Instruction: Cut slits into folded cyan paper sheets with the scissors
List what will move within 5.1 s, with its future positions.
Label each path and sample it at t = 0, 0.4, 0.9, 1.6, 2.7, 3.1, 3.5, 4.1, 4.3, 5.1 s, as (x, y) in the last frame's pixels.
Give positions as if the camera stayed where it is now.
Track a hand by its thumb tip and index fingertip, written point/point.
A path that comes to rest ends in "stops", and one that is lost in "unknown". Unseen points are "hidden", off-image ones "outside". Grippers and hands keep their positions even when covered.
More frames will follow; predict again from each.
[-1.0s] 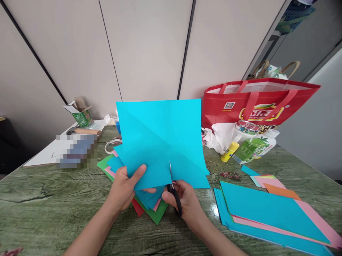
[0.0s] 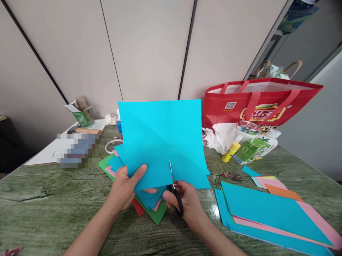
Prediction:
creased cyan paper sheet: (162, 140) (162, 140) (166, 145) (166, 144) (166, 145) (166, 145) (167, 146) (167, 146) (167, 146) (158, 151)
left hand: (148, 167)/(149, 155) (149, 167)/(151, 159) (152, 170)/(155, 165) (153, 172)/(153, 168) (155, 173)/(153, 168) (154, 172)/(153, 168) (155, 172)/(155, 169) (155, 171)/(156, 167) (155, 171)/(155, 164) (145, 169)/(144, 154)
right hand: (163, 197)/(167, 194) (162, 196)/(166, 193) (167, 194)/(162, 172) (165, 191)/(160, 185) (161, 195)/(167, 196) (162, 194)/(170, 199) (163, 194)/(168, 194) (164, 194)/(173, 199) (164, 193)/(174, 199) (165, 194)/(171, 201)

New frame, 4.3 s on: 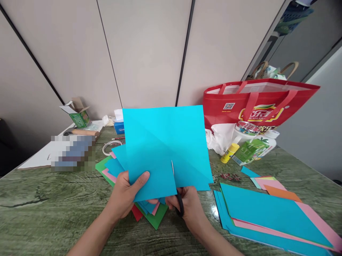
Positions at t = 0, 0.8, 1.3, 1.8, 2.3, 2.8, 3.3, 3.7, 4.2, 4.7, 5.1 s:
creased cyan paper sheet: (165, 148) (156, 153) (144, 156) (138, 156) (149, 164) (139, 158) (143, 162) (152, 159) (154, 161) stops
black-handled scissors: (177, 192) (175, 194) (168, 195) (167, 210) (178, 222) (169, 206) (174, 204) (173, 202) (173, 197) (174, 195) (175, 194)
left hand: (153, 175)/(154, 166) (143, 172)/(142, 156) (138, 166)/(138, 158) (133, 169)/(133, 160) (142, 178)/(146, 164) (133, 169)/(128, 151) (138, 172)/(133, 156) (141, 174)/(137, 156) (146, 175)/(143, 160) stops
right hand: (163, 197)/(172, 203) (163, 197)/(170, 205) (161, 202)/(158, 202) (160, 224)/(157, 214) (158, 232)/(149, 191) (162, 225)/(155, 185) (165, 218)/(153, 194) (162, 214)/(157, 178) (159, 210)/(157, 186) (160, 204)/(158, 184) (163, 196)/(159, 185)

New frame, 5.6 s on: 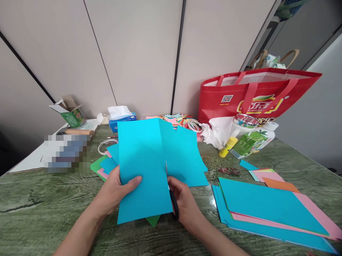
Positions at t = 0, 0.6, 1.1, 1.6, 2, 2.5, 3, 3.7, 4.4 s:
left hand: (142, 175)/(138, 157) (142, 174)/(138, 159) (143, 174)/(138, 158) (144, 176)/(140, 160) (143, 177)/(140, 160) (144, 176)/(142, 162) (140, 168)/(143, 159) stops
right hand: (159, 193)/(156, 185) (158, 194)/(157, 187) (159, 195)/(158, 187) (162, 189)/(158, 183) (162, 189)/(159, 183) (161, 190)/(158, 184) (158, 197)/(159, 188) (157, 201)/(159, 188) (158, 204)/(158, 186)

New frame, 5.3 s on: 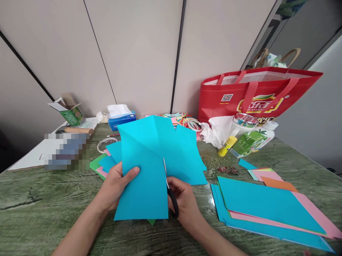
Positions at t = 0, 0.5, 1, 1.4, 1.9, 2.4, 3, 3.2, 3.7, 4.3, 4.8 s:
right hand: (156, 199)/(154, 187) (156, 197)/(159, 182) (155, 197)/(158, 185) (156, 196)/(159, 188) (157, 195)/(158, 189) (155, 197)/(157, 182) (157, 197)/(158, 182) (157, 196)/(158, 183) (157, 195)/(158, 184) (157, 193)/(158, 182) (158, 193)/(158, 183)

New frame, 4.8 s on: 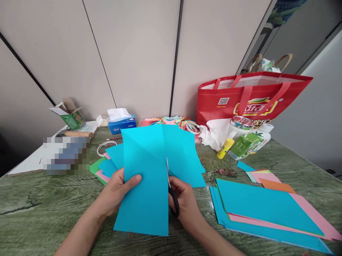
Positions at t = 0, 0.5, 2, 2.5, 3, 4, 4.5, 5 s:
creased cyan paper sheet: (152, 164) (152, 163) (156, 166) (133, 96) (147, 139) (129, 149) (134, 152) (135, 154)
black-handled scissors: (170, 188) (170, 188) (167, 194) (177, 181) (185, 173) (165, 193) (161, 197) (162, 197)
left hand: (140, 176)/(144, 163) (140, 176)/(145, 164) (135, 143)/(124, 113) (89, 97)/(94, 95) (145, 160)/(145, 149) (136, 160)/(136, 165) (147, 166)/(150, 161) (152, 170)/(156, 168)
right hand: (157, 195)/(157, 185) (158, 194)/(158, 189) (160, 194)/(158, 190) (167, 182)/(166, 173) (176, 170)/(180, 166) (155, 203)/(155, 189) (152, 207)/(149, 198) (153, 205)/(150, 197)

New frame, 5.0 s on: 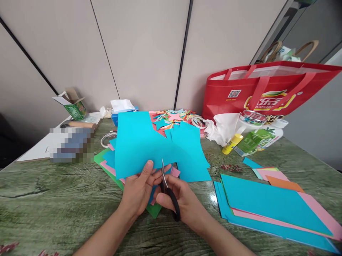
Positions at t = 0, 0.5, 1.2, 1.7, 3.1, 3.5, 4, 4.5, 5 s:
creased cyan paper sheet: (139, 146) (137, 145) (136, 145) (133, 148) (134, 149) stops
left hand: (156, 163)/(161, 160) (154, 161)/(158, 164) (152, 163)/(152, 160) (154, 164)/(152, 162) (153, 166)/(153, 166) (154, 165)/(154, 167) (152, 166)/(150, 170) stops

